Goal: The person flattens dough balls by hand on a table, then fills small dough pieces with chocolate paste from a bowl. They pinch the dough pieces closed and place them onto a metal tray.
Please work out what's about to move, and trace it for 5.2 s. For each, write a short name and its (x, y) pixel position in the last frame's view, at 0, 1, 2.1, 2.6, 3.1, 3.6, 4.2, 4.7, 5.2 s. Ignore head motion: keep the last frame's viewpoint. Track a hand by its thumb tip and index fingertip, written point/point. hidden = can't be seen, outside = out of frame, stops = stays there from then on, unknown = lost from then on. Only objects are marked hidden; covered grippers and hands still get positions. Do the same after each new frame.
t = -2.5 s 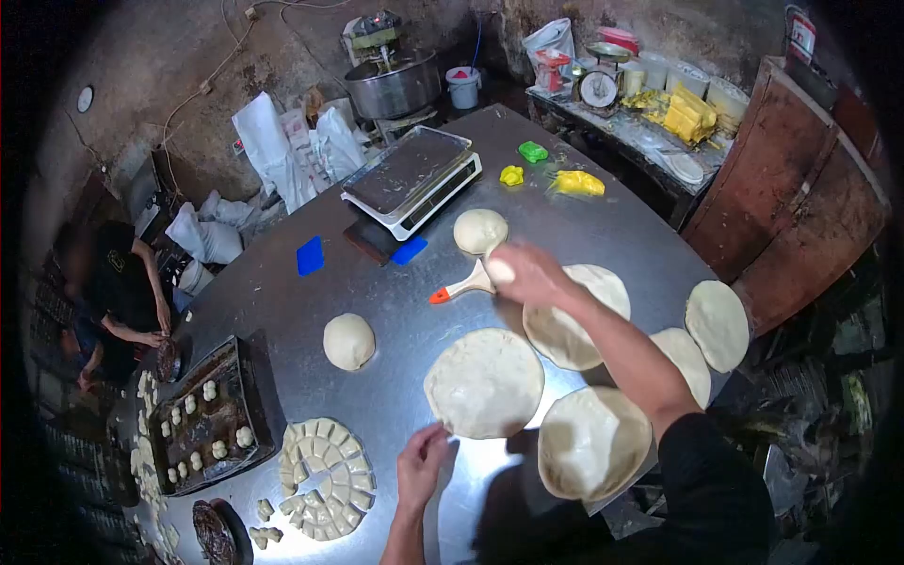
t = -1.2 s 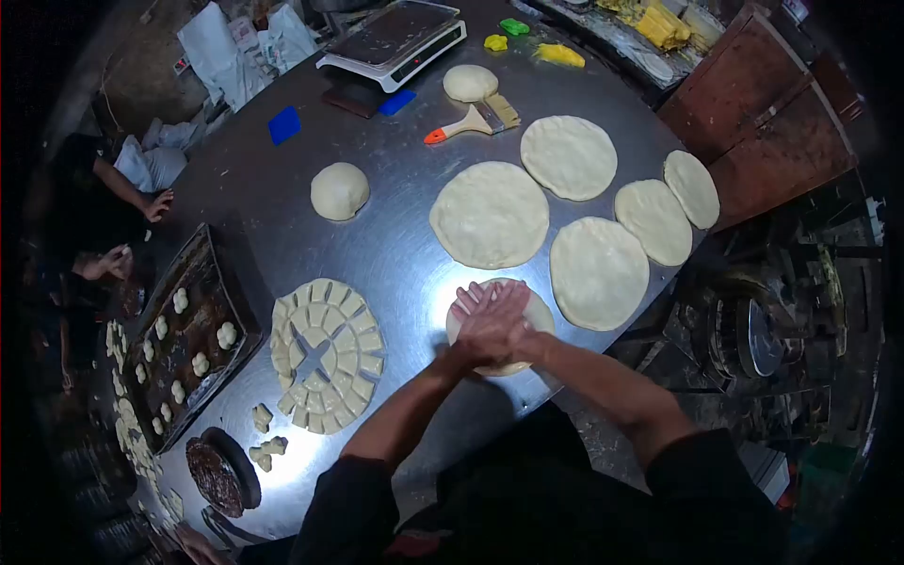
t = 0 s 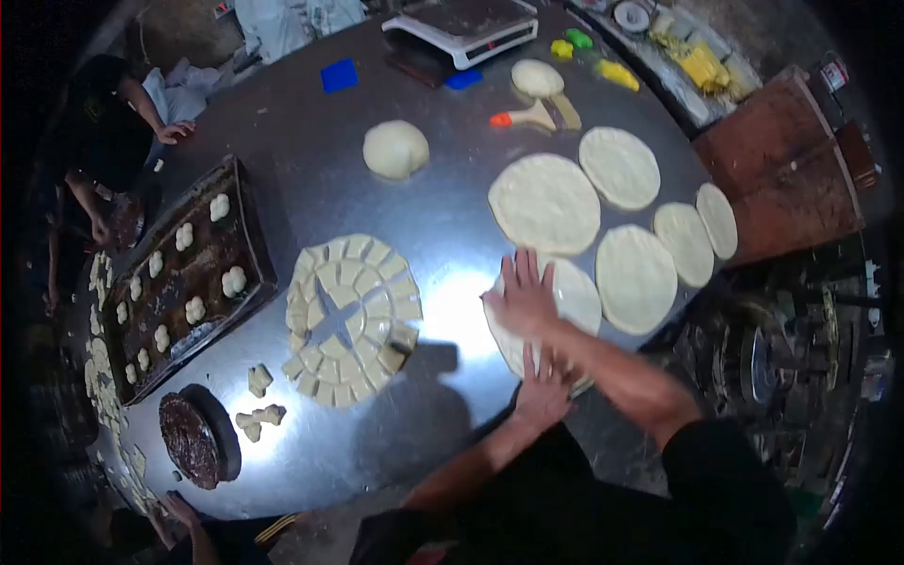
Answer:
large dough round: (544, 319) (540, 317) (595, 327) (678, 159) (671, 154) stops
large dough round: (537, 78) (537, 78) (537, 78) (537, 78) (537, 78) (535, 83) (577, 249) (545, 361) (538, 332)
pastry brush with orange-tipped handle: (538, 114) (538, 114) (538, 114) (538, 114) (569, 124) (648, 165) stops
left hand: (577, 402)/(577, 361) (525, 360)/(532, 325) (610, 303)/(599, 296) (651, 112)/(634, 103) (580, 133)/(566, 131) (542, 71)/(531, 63) (587, 227)/(569, 212) (541, 338)/(531, 320) (567, 332)/(567, 293)
right hand: (485, 297)/(507, 255) (568, 346)/(573, 308) (659, 310)/(656, 298) (724, 148)/(725, 145) (628, 153)/(615, 151) (722, 208)/(722, 201) (583, 243)/(569, 214) (561, 334)/(559, 328) (554, 341)/(564, 294)

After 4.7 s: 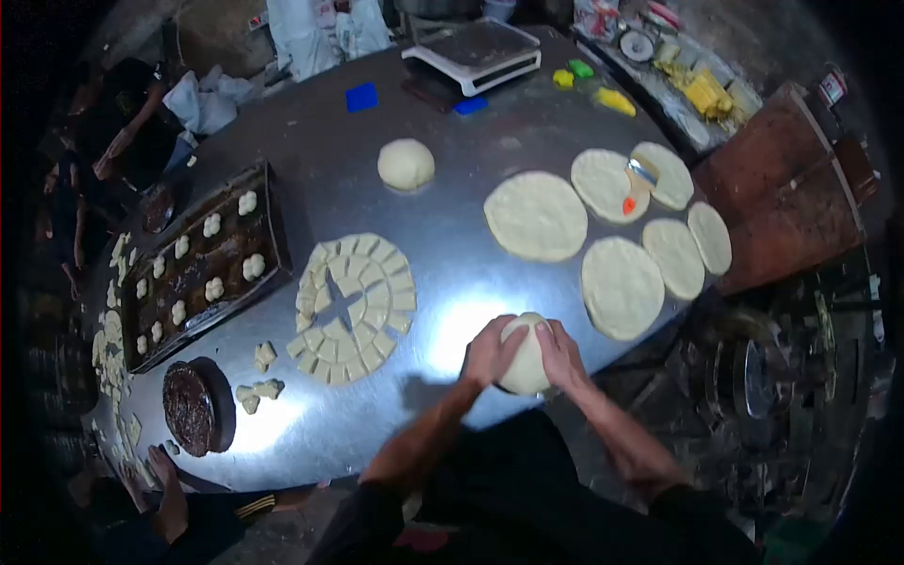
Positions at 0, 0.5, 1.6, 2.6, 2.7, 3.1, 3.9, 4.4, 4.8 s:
large dough round: (525, 355) (519, 330) (528, 332) (522, 330) (523, 328) (521, 327) (522, 338) (439, 206) (429, 193)
left hand: (520, 330)/(513, 315) (547, 328)/(548, 293) (557, 407)/(561, 366) (536, 311)/(529, 272) (534, 314)/(531, 266) (505, 398)/(517, 361) (515, 313)/(512, 298) (405, 172)/(408, 178) (387, 332)/(383, 316)
right hand: (539, 326)/(540, 324) (529, 329)/(540, 287) (497, 322)/(500, 288) (526, 304)/(537, 275) (527, 304)/(537, 270) (524, 376)/(524, 342) (553, 317)/(561, 310) (465, 166)/(470, 163) (386, 159)/(395, 145)

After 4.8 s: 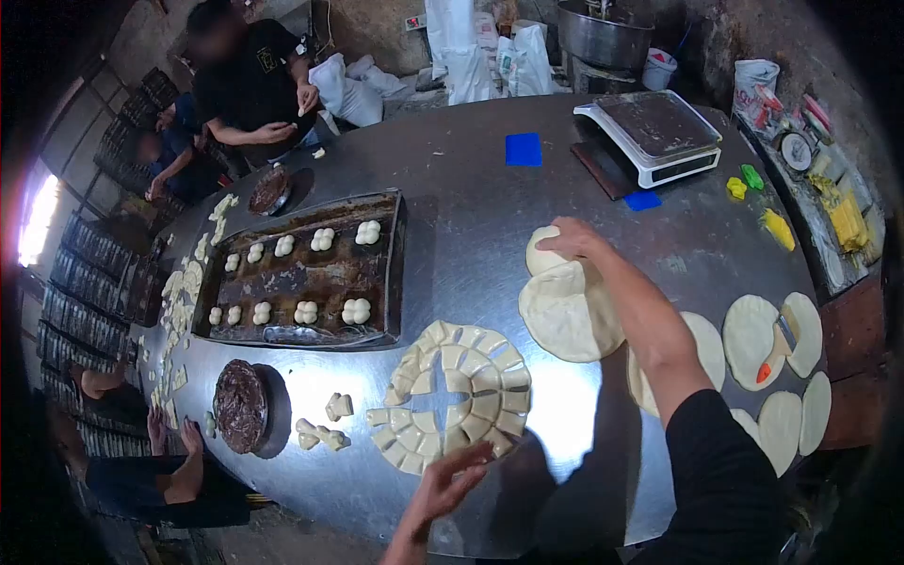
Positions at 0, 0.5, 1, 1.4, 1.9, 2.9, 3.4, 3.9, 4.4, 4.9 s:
large dough round: (549, 250) (537, 81) (585, 509) (581, 530) (607, 488) (500, 539) (482, 528) (538, 538) (556, 517) (542, 524)
left hand: (483, 469)/(485, 446) (485, 333)/(471, 301) (590, 504)/(591, 473) (602, 514)/(604, 492) (630, 510)/(648, 475) (484, 532)/(479, 508) (476, 512)/(466, 487) (559, 563)/(580, 527) (524, 533)/(541, 493) outside/(551, 556)
right hand: (541, 247)/(554, 228) (516, 96)/(532, 76) (607, 495)/(613, 477) (613, 517)/(615, 506) (575, 501)/(592, 475) (605, 501)/(626, 466) (520, 516)/(534, 504) (524, 528)/(562, 501) (549, 497)/(553, 468) (541, 507)/(557, 478)

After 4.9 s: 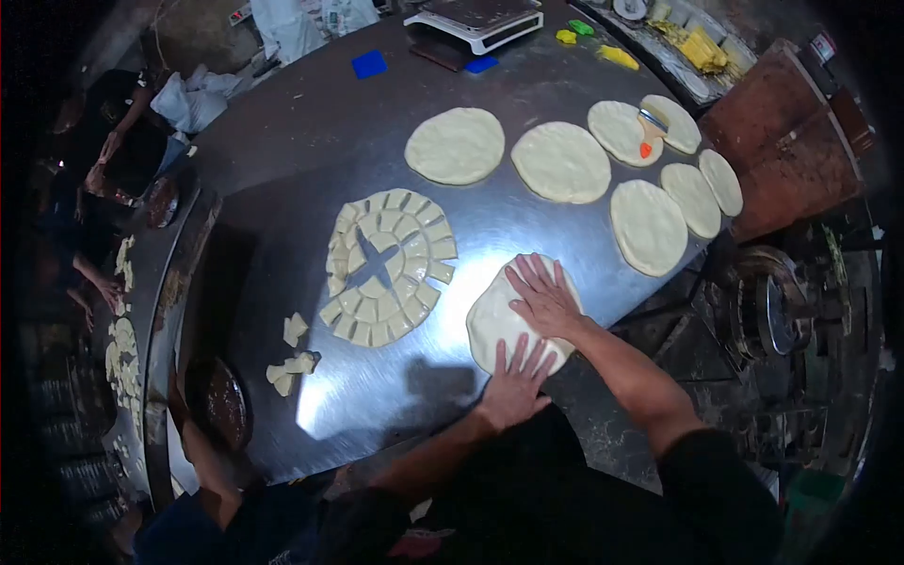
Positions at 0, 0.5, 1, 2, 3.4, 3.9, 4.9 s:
large dough round: (523, 319) (527, 311) (529, 313) (528, 315) (552, 267) stops
left hand: (550, 399)/(553, 355) (522, 388)/(519, 362) (528, 319)/(524, 282) (501, 279)/(486, 268) (422, 439)/(414, 426) (296, 369)/(290, 353) (295, 433)/(288, 426)
right hand: (512, 307)/(509, 277) (457, 319)/(463, 279) (528, 305)/(535, 276) (571, 274)/(574, 265) (529, 284)/(528, 249) (309, 368)/(313, 355) (298, 390)/(294, 378)

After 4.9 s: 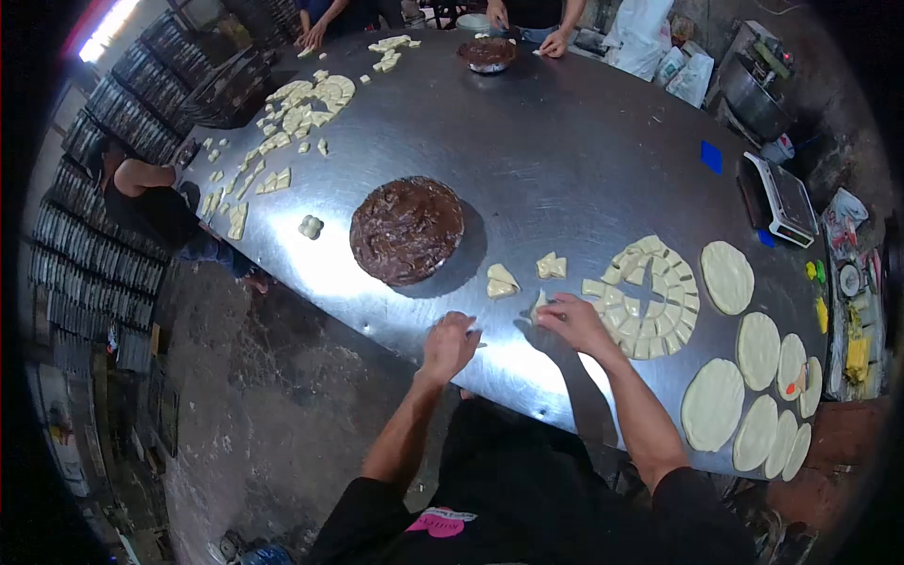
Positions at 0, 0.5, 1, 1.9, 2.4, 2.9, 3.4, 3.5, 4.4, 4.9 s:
small dough piece: hidden (540, 226) (551, 268) (596, 373) (493, 402) (481, 371) (583, 347) (576, 357) (416, 250) (427, 263)
left hand: (479, 334)/(473, 321) (493, 295)/(485, 295) (539, 272)/(559, 252) (594, 368)/(595, 368) (496, 404)/(492, 402) (483, 363)/(478, 360) (578, 350)/(579, 340) (570, 348)/(571, 339) (414, 356)/(414, 341) (420, 336)/(425, 323)
right hand: (545, 314)/(544, 302) (541, 216)/(541, 214) (552, 273)/(564, 264) (619, 376)/(614, 374) (625, 263)/(621, 258) (611, 226)/(608, 219) (588, 349)/(585, 338) (581, 362)/(580, 351) (428, 261)/(407, 249) (431, 265)/(420, 253)

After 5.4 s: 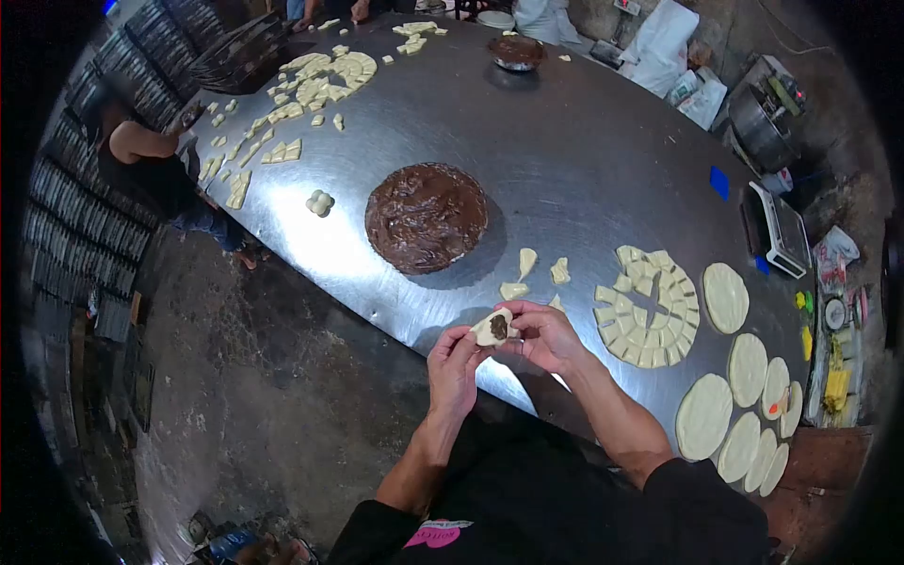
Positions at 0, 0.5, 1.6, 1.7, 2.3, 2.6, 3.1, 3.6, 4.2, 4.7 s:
small dough piece: (493, 328) (464, 339) (581, 374) (579, 380) (543, 339) (591, 358) (616, 379) hidden hidden (548, 318)
small dough piece: (555, 302) (555, 302) (555, 302) (555, 302) (555, 302) (555, 302) (555, 302) (548, 308) (530, 349) (465, 374)
left hand: (470, 334)/(472, 329) (458, 343)/(460, 330) (574, 370)/(581, 357) (571, 372)/(580, 360) (536, 338)/(550, 325) (581, 362)/(590, 346) (614, 393)/(614, 369) (537, 309)/(531, 309) (527, 345)/(524, 338) (464, 364)/(463, 366)
right hand: (513, 321)/(497, 307) (479, 338)/(471, 326) (595, 384)/(597, 375) (597, 376)/(601, 368) (560, 341)/(568, 332) (601, 369)/(608, 363) (622, 387)/(628, 386) (604, 403)/(603, 400) (596, 403)/(596, 397) (546, 331)/(551, 307)

